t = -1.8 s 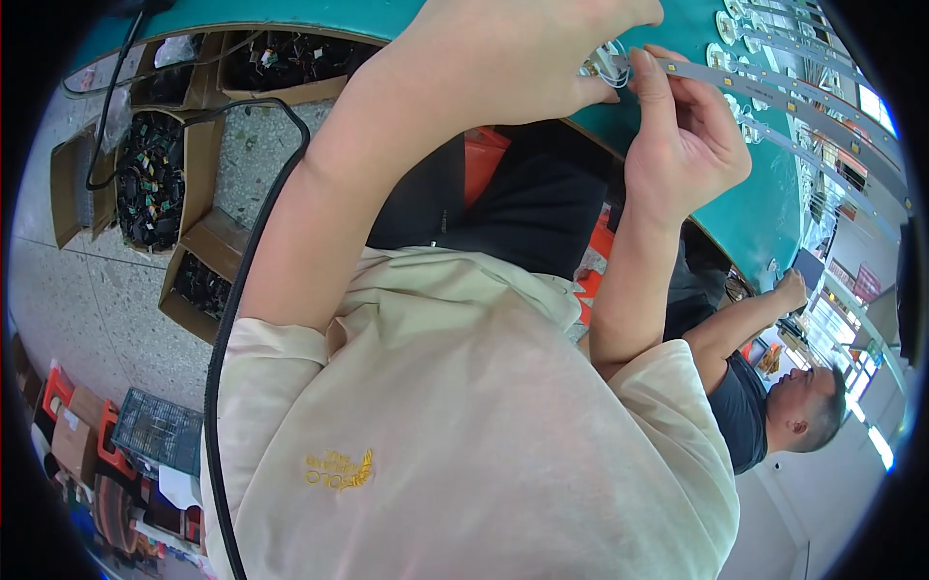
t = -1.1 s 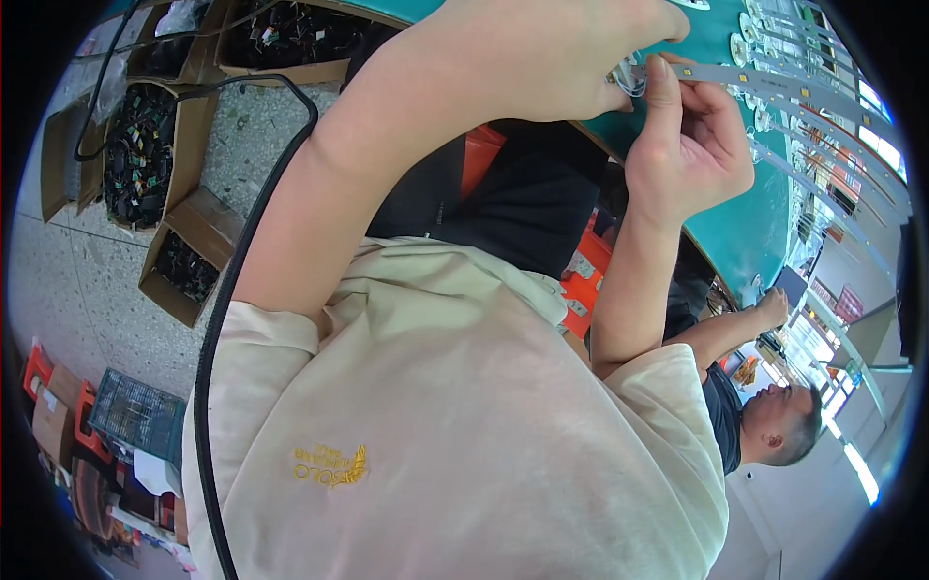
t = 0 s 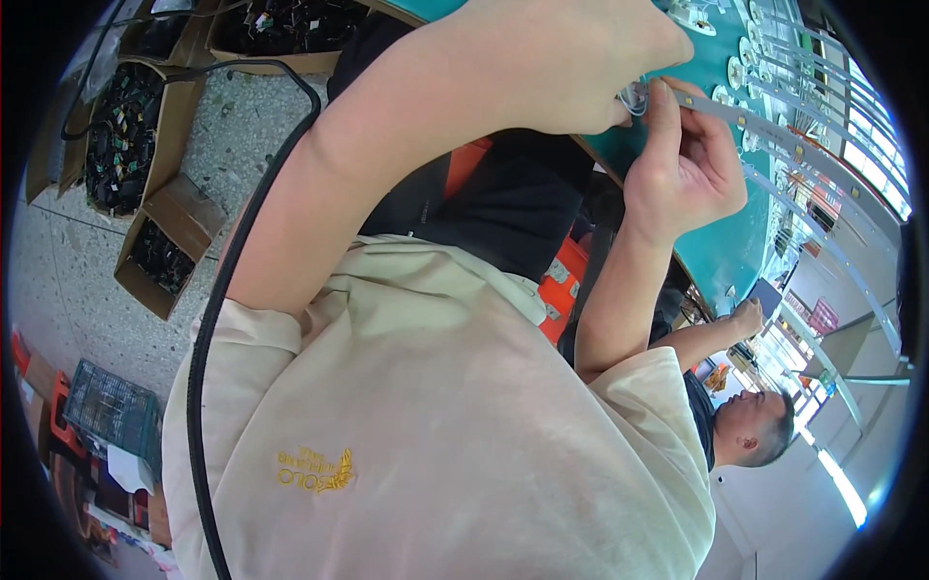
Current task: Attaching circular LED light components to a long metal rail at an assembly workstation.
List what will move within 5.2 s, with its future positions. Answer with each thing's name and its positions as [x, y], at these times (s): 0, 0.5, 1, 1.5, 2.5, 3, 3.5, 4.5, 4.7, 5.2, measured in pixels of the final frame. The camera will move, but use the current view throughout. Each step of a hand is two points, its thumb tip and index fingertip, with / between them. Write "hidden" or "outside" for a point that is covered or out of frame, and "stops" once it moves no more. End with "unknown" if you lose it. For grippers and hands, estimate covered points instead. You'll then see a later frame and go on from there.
LED strip with round white base: [766, 132] [777, 128] [812, 225] [811, 329] [795, 161] hidden hidden hidden hidden hidden
LED strip with round white base: hidden hidden hidden outside outside outside outside [786, 78] [776, 87] outside
LED strip with round white base: hidden hidden hidden hidden hidden hidden hidden outside [686, 3] outside
left hand: [633, 78]/[634, 56] [637, 83]/[636, 58] [657, 206]/[684, 142] [673, 353]/[718, 291] [628, 51]/[621, 39] [642, 56]/[635, 46] [648, 53]/[638, 48] [660, 107]/[690, 62] [636, 120]/[682, 72] [674, 56]/[662, 37]
right hand: [654, 84]/[665, 80] [649, 77]/[657, 77] [726, 175]/[742, 164] [758, 318]/[769, 305] [761, 119]/[762, 118] [766, 197]/[771, 194] [743, 133]/[756, 144] [709, 87]/[714, 77] [707, 89]/[712, 77] [679, 64]/[687, 55]

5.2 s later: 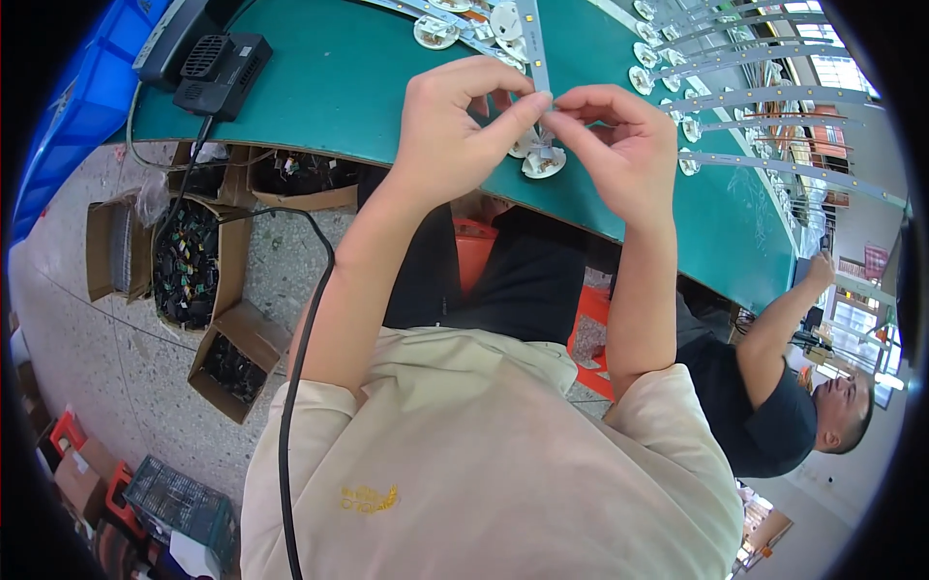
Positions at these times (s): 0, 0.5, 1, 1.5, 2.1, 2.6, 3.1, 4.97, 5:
LED strip with round white base: [536, 58] [569, 53] [605, 76] [656, 108] [674, 142] [675, 148] [668, 130] [668, 174] [668, 173]
LED strip with round white base: [533, 43] [521, 46] [502, 35] [448, 39] stops
left hand: [541, 109]/[530, 100] [533, 95]/[524, 91] [518, 66]/[510, 66] [553, 171]/[544, 136] [547, 166]/[569, 157] [555, 168]/[569, 161] [562, 162]/[570, 155] [558, 189]/[557, 169] [558, 189]/[557, 168]
right hand: [557, 111]/[563, 99] [551, 92]/[552, 94] [577, 120]/[573, 119] [602, 135]/[602, 133] [616, 153]/[618, 153] [617, 157]/[620, 156] [592, 166]/[600, 159] [587, 174]/[598, 167] [586, 174]/[597, 168]

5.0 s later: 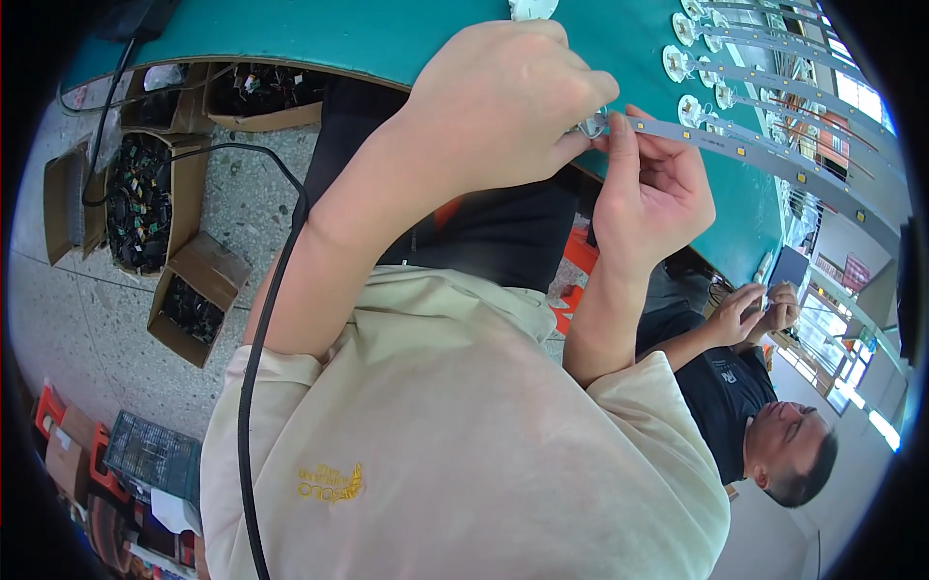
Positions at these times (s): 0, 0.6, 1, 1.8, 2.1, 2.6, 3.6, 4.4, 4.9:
LED strip with round white base: [726, 146] [719, 131] [673, 76] [721, 126] [726, 117] [764, 197] [873, 407] [743, 147] [736, 131]
left hand: [578, 128]/[582, 103] [575, 126]/[597, 97] [570, 125]/[591, 95] [575, 126]/[588, 93] [568, 122]/[588, 90] [611, 181]/[638, 134] [777, 434]/[827, 417] [577, 128]/[610, 91] [599, 108]/[591, 97]
right hand: [614, 117]/[629, 113] [617, 110]/[628, 112] [602, 110]/[615, 120] [599, 112]/[607, 112] [602, 111]/[612, 111] [659, 159]/[666, 153] [843, 429]/[855, 410] [616, 122]/[622, 114] [620, 114]/[623, 115]

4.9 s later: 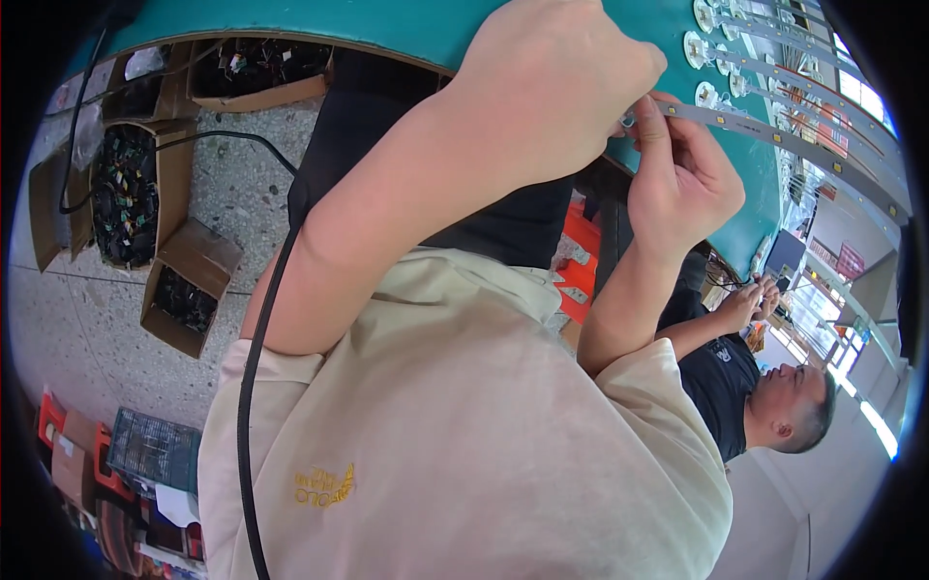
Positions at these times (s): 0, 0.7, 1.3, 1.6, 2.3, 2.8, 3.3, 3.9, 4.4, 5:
LED strip with round white base: [762, 132] [752, 182] [746, 168] [749, 167] [750, 159] [750, 131] [755, 134] [779, 167] hidden hidden
left hand: [625, 94]/[617, 82] [617, 92]/[600, 82] [613, 91]/[602, 83] [614, 93]/[601, 84] [619, 91]/[602, 85] [620, 91]/[601, 82] [611, 89]/[599, 86] [615, 134]/[640, 91] [831, 408]/[885, 322] unknown
right hand: [640, 99]/[644, 101] [648, 111]/[660, 119] [660, 111]/[668, 116] [652, 111]/[669, 123] [649, 108]/[667, 118] [646, 98]/[662, 108] [640, 101]/[654, 112] [667, 115]/[685, 114] unknown

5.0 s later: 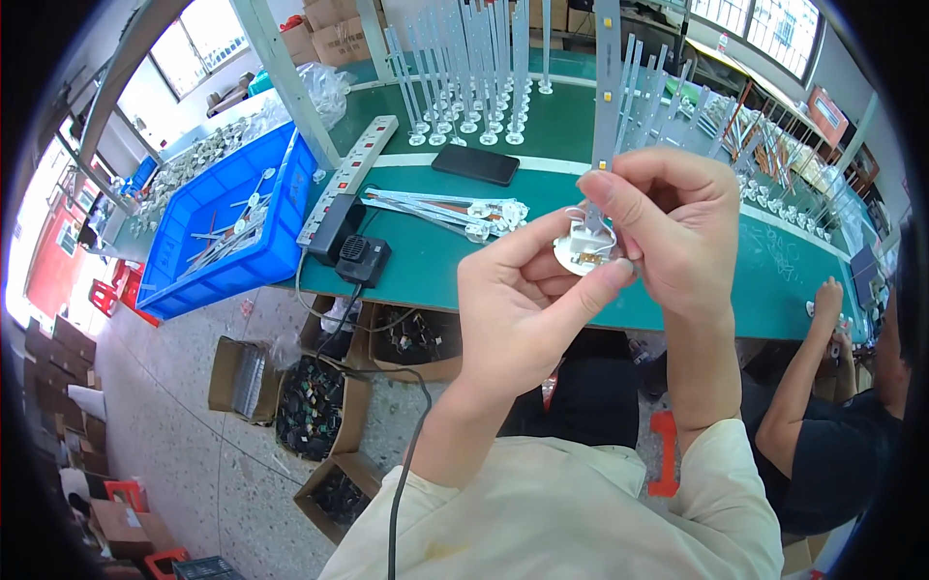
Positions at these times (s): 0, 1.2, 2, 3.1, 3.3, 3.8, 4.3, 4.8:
LED strip with round white base: [607, 116] [622, 106] [743, 178] hidden hidden hidden hidden hidden
LED strip with round white base: [425, 216] [425, 216] [425, 216] [425, 216] [425, 216] [459, 209] [456, 222] [502, 229]
left hand: [621, 273]/[598, 208] [626, 244]/[589, 171] [525, 289]/[522, 292] [511, 278]/[520, 287] [513, 281]/[520, 286] [496, 291]/[505, 304] [529, 292]/[518, 283] [557, 270]/[554, 262]
right hand: [588, 185]/[594, 187] [598, 154]/[609, 147] [716, 200]/[716, 198] [735, 202]/[741, 199] [745, 271]/[748, 270] [511, 260]/[515, 244] [537, 258]/[536, 252] [562, 277]/[563, 265]

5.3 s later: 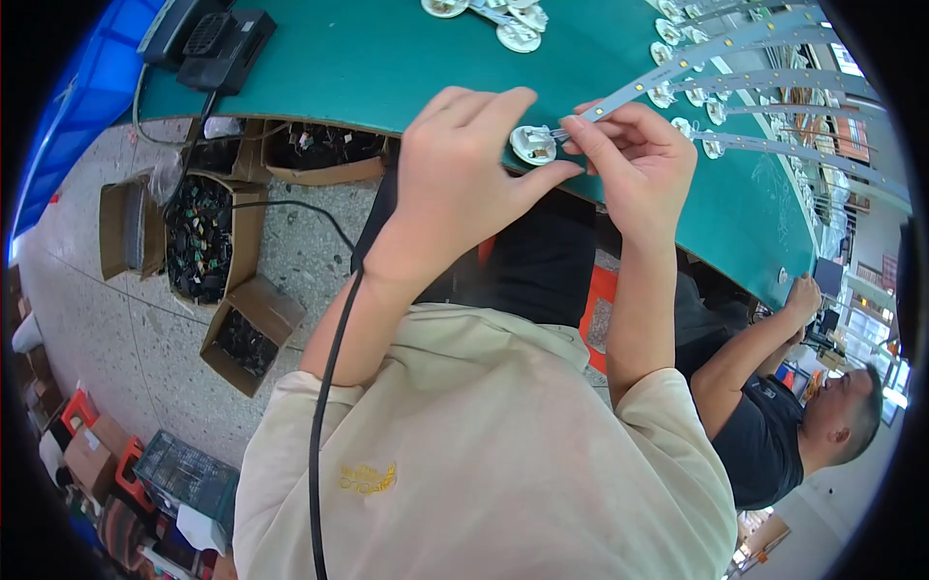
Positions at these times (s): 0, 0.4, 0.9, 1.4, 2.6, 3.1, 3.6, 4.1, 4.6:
LED strip with round white base: [653, 80] [662, 96] [659, 102] [665, 117] [647, 126] [628, 143] [620, 144] [638, 133] [624, 99]
left hand: [554, 158]/[535, 104] [539, 151]/[552, 113] [530, 150]/[551, 108] [528, 153]/[536, 118] [538, 137]/[542, 105] [542, 131]/[546, 93] [537, 130]/[534, 105] unknown
right hand: [572, 119]/[575, 107] [583, 122]/[583, 114] [577, 123]/[574, 118] [593, 118]/[593, 114] [578, 124]/[590, 118] [589, 129]/[595, 121] [584, 128]/[591, 120] [578, 125]/[589, 120] [569, 115]/[580, 112]

